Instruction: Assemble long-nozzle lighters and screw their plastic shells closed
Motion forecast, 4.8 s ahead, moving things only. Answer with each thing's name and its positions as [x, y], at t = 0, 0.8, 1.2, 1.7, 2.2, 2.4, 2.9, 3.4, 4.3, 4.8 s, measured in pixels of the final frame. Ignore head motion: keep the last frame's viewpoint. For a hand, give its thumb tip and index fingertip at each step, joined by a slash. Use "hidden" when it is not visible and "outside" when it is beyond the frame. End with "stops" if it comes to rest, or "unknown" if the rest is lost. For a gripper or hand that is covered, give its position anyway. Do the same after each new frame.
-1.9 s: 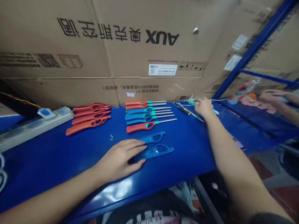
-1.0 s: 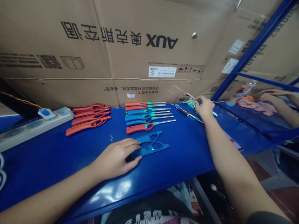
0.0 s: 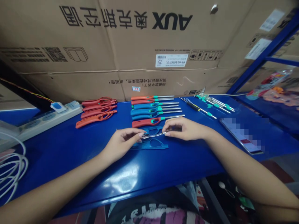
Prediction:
metal lighter nozzle with wires: [164, 133] [167, 145] [167, 146] [166, 144] [165, 144] [166, 145] [165, 143] [162, 143] [164, 145] [162, 143]
left hand: [144, 135]/[145, 134] [144, 145]/[150, 142] [145, 144]/[150, 142] [146, 144]/[150, 141] [147, 145]/[150, 142] [147, 145]/[151, 141] [147, 144]/[149, 142] [144, 148]/[148, 143] [145, 151]/[145, 145] [144, 150]/[147, 143]
right hand: [166, 136]/[164, 134] [169, 149]/[171, 146] [170, 149]/[171, 149] [171, 140]/[176, 146] [174, 142]/[175, 149] [174, 143]/[175, 149] [159, 146]/[158, 140] [155, 147]/[156, 146] [157, 152]/[161, 151] [157, 148]/[159, 147]

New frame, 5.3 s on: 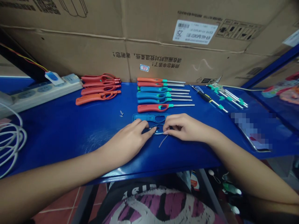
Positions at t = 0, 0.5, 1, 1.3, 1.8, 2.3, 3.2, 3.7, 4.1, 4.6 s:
metal lighter nozzle with wires: [170, 130] [171, 130] [171, 128] [173, 128] [183, 130] [183, 130] [183, 130] hidden hidden hidden
green plastic trigger: hidden hidden hidden hidden hidden hidden [181, 120] [162, 126] [161, 126] [159, 128]
right hand: [166, 132]/[165, 135] [169, 134]/[167, 134] [164, 128]/[162, 129] [162, 128]/[161, 129] [202, 90]/[200, 88] [218, 96]/[220, 95] [184, 124]/[184, 120] [169, 128]/[167, 129] [173, 125]/[169, 127] [165, 129]/[164, 130]

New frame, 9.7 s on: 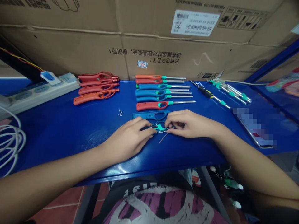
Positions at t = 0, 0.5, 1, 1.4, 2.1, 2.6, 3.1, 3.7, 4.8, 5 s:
clear lighter gas tank: hidden hidden hidden hidden hidden hidden hidden [146, 111] [144, 127] [144, 127]
left hand: [152, 136]/[157, 133] [152, 136]/[158, 134] [151, 135]/[156, 132] [150, 134]/[152, 129] [150, 131]/[152, 131] [150, 131]/[153, 132] [151, 134]/[155, 133] [154, 116]/[156, 118] [150, 128]/[153, 128] [150, 130]/[153, 128]
right hand: [169, 131]/[167, 130] [168, 128]/[167, 130] [167, 129]/[166, 132] [167, 128]/[165, 130] [205, 80]/[200, 75] [218, 86]/[222, 83] [217, 78]/[223, 75] [157, 133]/[155, 121] [161, 125]/[158, 125] [160, 123]/[158, 123]

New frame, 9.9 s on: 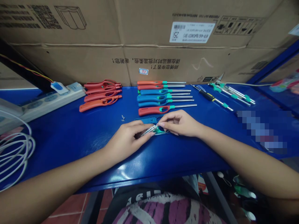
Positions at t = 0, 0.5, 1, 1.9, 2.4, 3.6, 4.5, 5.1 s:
blue lighter shell half (base): [156, 133] [153, 133] [151, 135] [150, 135] [154, 132] [152, 134] [155, 135] [155, 135]
blue lighter shell half (cover): [149, 120] [149, 120] [149, 120] [149, 120] [149, 120] [156, 122] [155, 130] [155, 131]
left hand: [153, 134]/[157, 128] [147, 137]/[148, 132] [147, 136]/[150, 134] [147, 135]/[149, 135] [151, 141]/[159, 135] [146, 128]/[153, 119] [149, 137]/[152, 129] [147, 138]/[150, 129]
right hand: [158, 127]/[159, 128] [161, 121]/[160, 125] [165, 140]/[154, 134] [166, 136]/[157, 132] [166, 132]/[164, 132] [167, 119]/[166, 118] [165, 135]/[158, 126] [163, 136]/[158, 126]

